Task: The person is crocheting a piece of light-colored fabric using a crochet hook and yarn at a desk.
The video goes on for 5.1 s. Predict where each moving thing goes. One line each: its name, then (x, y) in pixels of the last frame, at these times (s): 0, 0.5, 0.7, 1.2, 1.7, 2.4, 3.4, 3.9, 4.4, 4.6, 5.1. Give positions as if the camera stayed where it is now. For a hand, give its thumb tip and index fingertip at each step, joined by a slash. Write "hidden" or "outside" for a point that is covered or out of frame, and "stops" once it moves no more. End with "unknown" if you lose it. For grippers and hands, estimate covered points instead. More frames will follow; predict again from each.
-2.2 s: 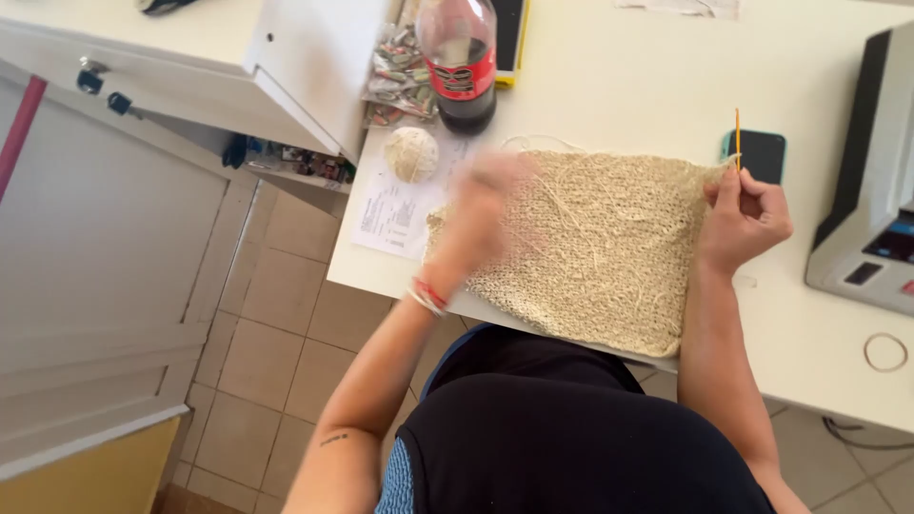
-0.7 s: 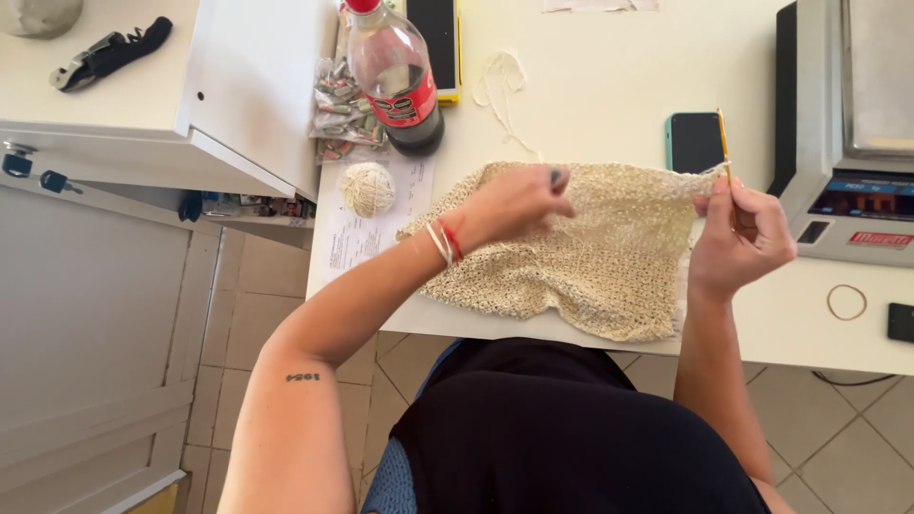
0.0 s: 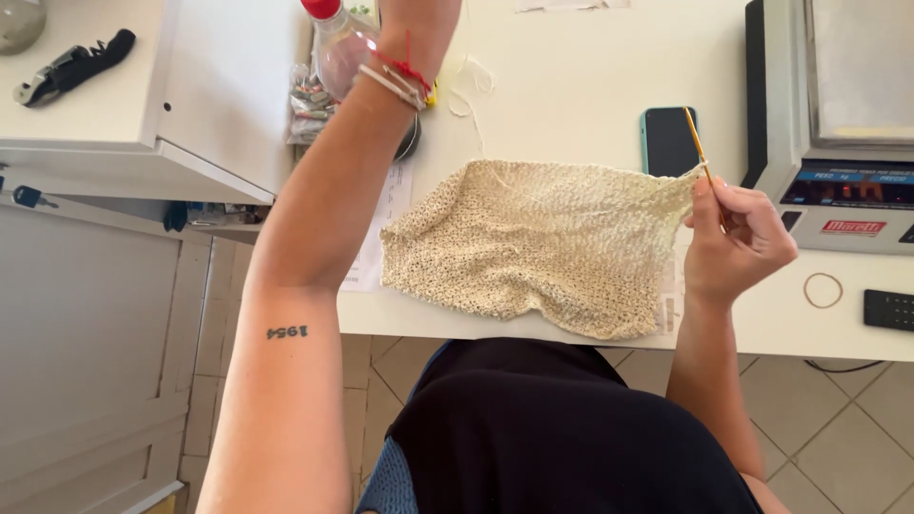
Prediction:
cream crocheted fabric: (543, 246) (559, 258) (553, 254) (554, 255) (534, 265) (528, 233) (526, 223) (520, 225) (522, 230) stops
gold crochet hook: (704, 166) (698, 167) (709, 175) (682, 158) (637, 173) (748, 145) (800, 121) (818, 145) (708, 154) (765, 118) (756, 126)
loose cream yarn strand: (468, 100) (462, 105) (462, 96) (468, 97) (475, 96) (526, 78) (536, 76) (531, 79) (533, 80) stops
left hand: (442, 23)/(453, 41) (530, 209)/(523, 186) (520, 147)/(512, 147) (587, 210)/(587, 186) (637, 223)/(626, 193) (689, 188)/(695, 171) (679, 178)/(686, 179) (672, 181)/(671, 172) (664, 176)/(668, 156) (675, 177)/(685, 159) (669, 175)/(671, 148)
right hand: (705, 178)/(711, 191) (698, 177)/(710, 190) (708, 184)/(720, 198) (682, 168)/(692, 172) (640, 182)/(658, 180) (793, 123)/(768, 132) (816, 101)/(840, 100) (835, 137)/(887, 135) (720, 145)/(710, 163) (793, 109)/(788, 102) (783, 104)/(788, 109)

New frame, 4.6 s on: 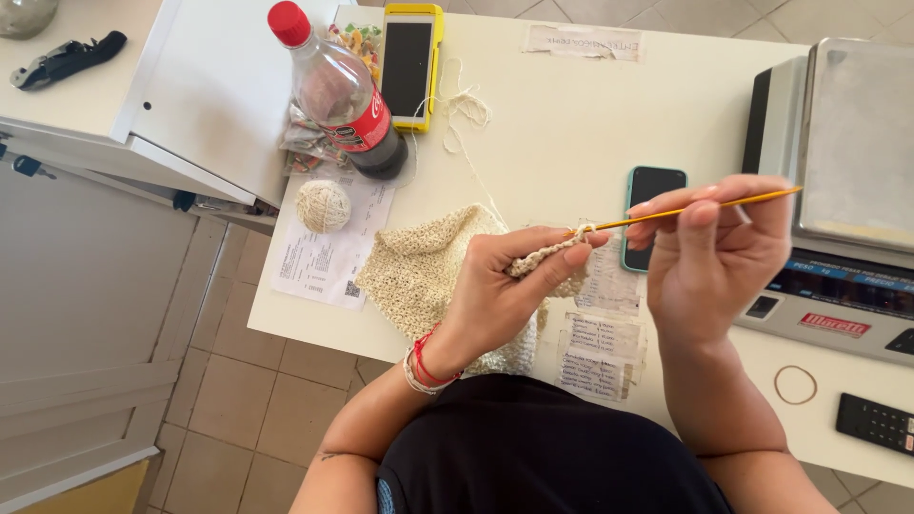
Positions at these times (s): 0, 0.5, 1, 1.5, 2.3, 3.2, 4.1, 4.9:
gold crochet hook: (685, 210) (672, 217) (654, 229) (674, 200) (711, 224) (678, 189) (658, 196) (703, 229)
left hand: (586, 254)/(604, 236) (588, 248)/(594, 222) (583, 247)/(587, 212) (584, 284)/(603, 287) (588, 264)/(600, 236) (571, 233)/(578, 220) (582, 258)/(596, 225) (587, 255)/(603, 232)
right hand: (708, 207)/(714, 197) (696, 200)/(707, 205) (665, 234)/(686, 223) (703, 176)/(699, 173) (724, 215)/(735, 208) (697, 173)/(705, 172) (680, 186)/(684, 181) (712, 223)/(728, 219)

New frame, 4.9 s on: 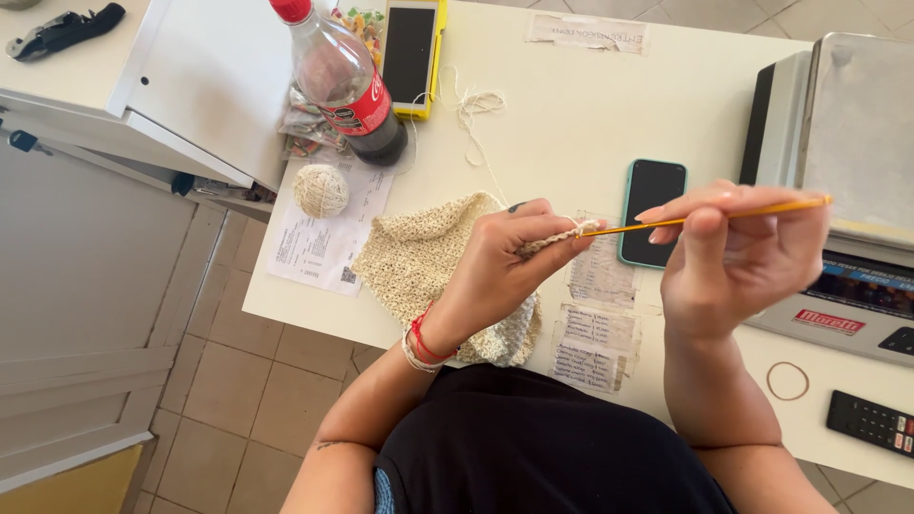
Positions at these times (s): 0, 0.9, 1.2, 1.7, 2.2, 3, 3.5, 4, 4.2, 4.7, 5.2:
cream crocheted fabric: (433, 268) (431, 273) (434, 271) (433, 270) (432, 265) (439, 264) (434, 269) (498, 268) (513, 275) (530, 289) (525, 283)
gold crochet hook: (703, 217) (618, 226) (690, 192) (623, 258) (656, 194) (642, 198) (625, 186) (530, 77) (522, 46) (676, 146) (627, 188)
loose cream yarn strand: (473, 128) (472, 131) (474, 128) (471, 126) (474, 127) (479, 136) (479, 136) (452, 124) (460, 128) (475, 137) (475, 128)
left hand: (586, 243)/(603, 220) (584, 223)/(586, 216) (575, 226)/(583, 217) (570, 211)/(562, 197) (586, 259)/(564, 279) (575, 286)/(579, 300) (568, 222)/(569, 242) (485, 134)/(501, 156) (486, 103)/(498, 113) (617, 173)/(611, 178) (606, 206)/(578, 192)
right hand: (712, 211)/(728, 208) (593, 217)/(610, 222) (709, 179)/(722, 182) (609, 245)/(624, 252) (675, 184)/(677, 179) (662, 172)/(662, 173) (632, 170)/(639, 172) (538, 334)/(529, 285) (597, 406)/(594, 395) (648, 245)/(669, 173) (620, 185)/(620, 183)

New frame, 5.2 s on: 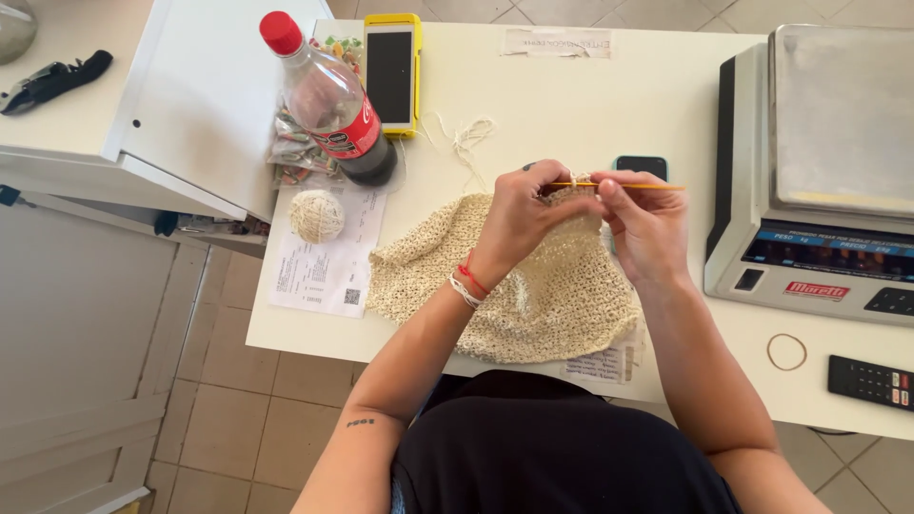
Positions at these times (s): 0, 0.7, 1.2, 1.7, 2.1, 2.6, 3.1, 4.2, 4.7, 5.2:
gold crochet hook: (614, 186) (634, 203) (724, 178) (672, 251) (709, 177) (677, 180) (657, 211) (681, 177) (634, 242) (655, 163)
left hand: (599, 204)/(570, 194) (603, 203)/(605, 195) (597, 225)/(606, 213) (597, 215)/(591, 205) (600, 215)/(600, 205) (603, 211)/(609, 187) (596, 218)/(603, 193) (587, 216)/(590, 203) (577, 204)/(575, 195) (573, 202)/(579, 198)
right hand: (607, 184)/(607, 181) (614, 197)/(627, 198) (702, 177)/(740, 163) (632, 222)/(656, 240) (686, 175)/(714, 167) (664, 180)/(699, 175) (640, 210)/(679, 211) (662, 172)/(703, 169) (596, 224)/(631, 244) (635, 161)/(666, 159)

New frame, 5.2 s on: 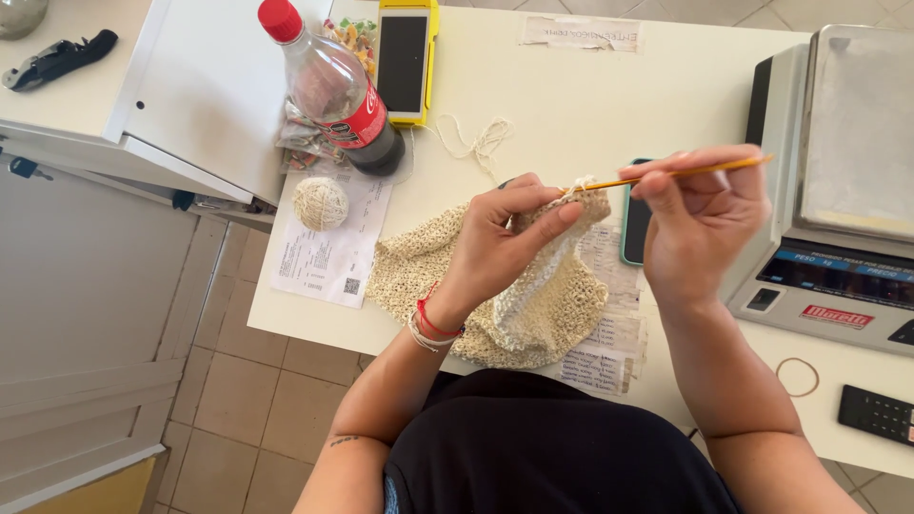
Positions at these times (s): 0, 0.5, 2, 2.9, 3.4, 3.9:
gold crochet hook: (667, 174) (646, 224) (611, 205) (669, 191) (653, 203) (650, 231)
loose cream yarn strand: (483, 146) (485, 144) (488, 167) stops
left hand: (576, 210)/(584, 206) (569, 201)/(573, 178) (585, 237)/(572, 229) (571, 225)/(569, 225) (565, 223)/(571, 225) (564, 212)/(568, 195)
right hand: (646, 171)/(680, 171) (625, 207)/(695, 211) (599, 201)/(618, 195) (672, 182)/(692, 176) (660, 201)/(682, 200) (642, 228)/(664, 228)

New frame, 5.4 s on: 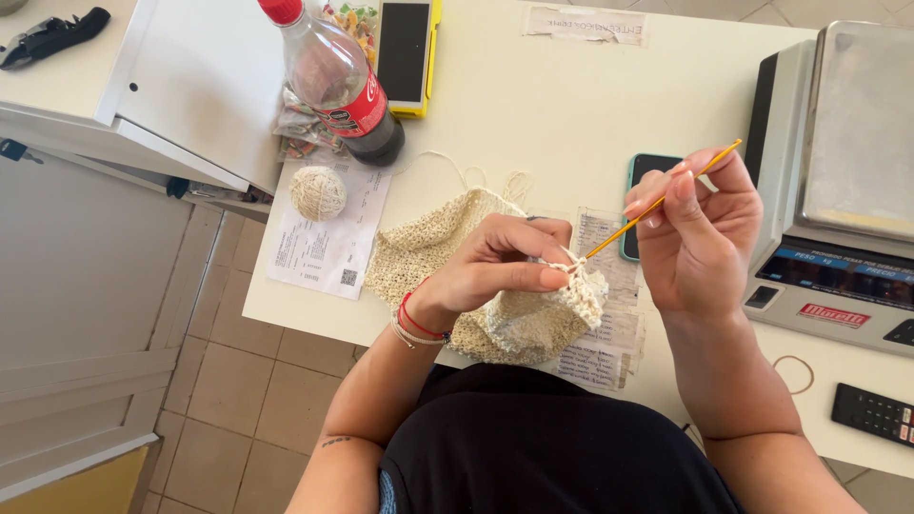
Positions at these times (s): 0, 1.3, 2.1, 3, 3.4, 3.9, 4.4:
gold crochet hook: (658, 201) (652, 176) (632, 204) (582, 235) (652, 197) (626, 194) (584, 193)
loose cream yarn strand: (483, 177) (456, 176) (454, 173) (448, 166) (449, 176) (440, 181) (432, 177)
left hand: (566, 278)/(558, 294) (558, 218)/(570, 209) (564, 216)/(574, 206) (561, 206)/(559, 197) (562, 260)/(575, 254) (562, 265)/(580, 271) (563, 227)/(548, 209)
right hand: (679, 179)/(684, 174) (670, 164)/(672, 158) (629, 204)/(645, 201) (559, 235)/(572, 245) (665, 196)/(667, 183) (647, 169)/(637, 170) (594, 189)/(597, 185)

